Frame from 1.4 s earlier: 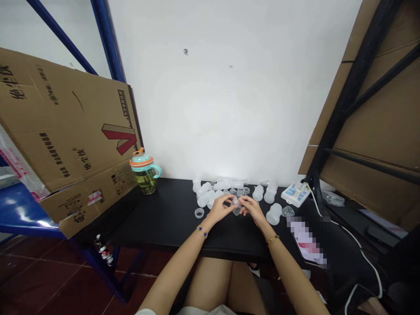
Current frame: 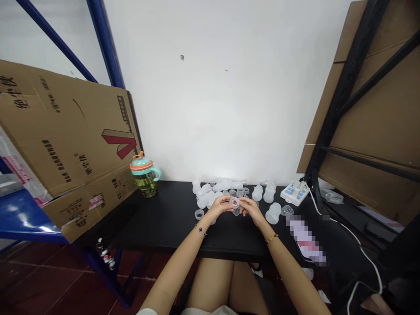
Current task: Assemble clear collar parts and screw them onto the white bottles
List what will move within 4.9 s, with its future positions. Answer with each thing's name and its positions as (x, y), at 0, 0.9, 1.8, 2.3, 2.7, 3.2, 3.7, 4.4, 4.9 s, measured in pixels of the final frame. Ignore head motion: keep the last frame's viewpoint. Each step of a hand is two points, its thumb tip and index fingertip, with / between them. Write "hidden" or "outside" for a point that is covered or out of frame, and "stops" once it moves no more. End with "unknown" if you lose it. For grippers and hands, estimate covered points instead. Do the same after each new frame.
right hand: (238, 201)/(236, 201) (238, 201)/(236, 201) (236, 204)/(235, 201) (233, 206)/(233, 202) (234, 210)/(231, 203) (236, 206)/(235, 203) stops

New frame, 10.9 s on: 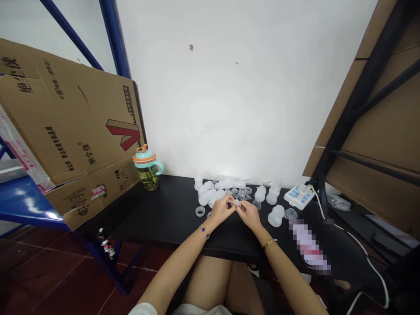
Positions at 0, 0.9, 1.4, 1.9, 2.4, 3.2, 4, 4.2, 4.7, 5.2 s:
right hand: (237, 204)/(240, 211) (237, 204)/(236, 204) (236, 205)/(237, 208) (237, 205)/(236, 205) (236, 205)/(235, 205) (236, 205)/(236, 207) (236, 205)/(235, 205) (236, 205)/(236, 206) (236, 205)/(236, 208) (237, 204)/(236, 203)

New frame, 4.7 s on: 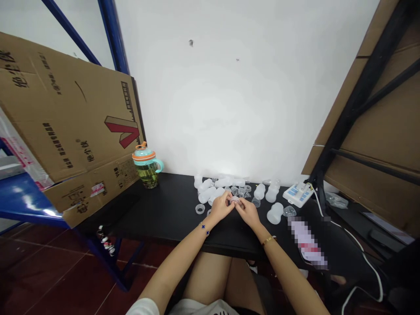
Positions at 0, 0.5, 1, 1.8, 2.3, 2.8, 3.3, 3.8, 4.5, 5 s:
translucent collar ring: (236, 199) (236, 199) (238, 193) stops
clear silicone nipple: (236, 203) (236, 203) (239, 196) stops
left hand: (232, 203)/(233, 198) (232, 202)/(234, 198) (235, 196)/(236, 192) stops
right hand: (236, 203)/(236, 205) (236, 202)/(235, 201) (237, 197)/(236, 198) stops

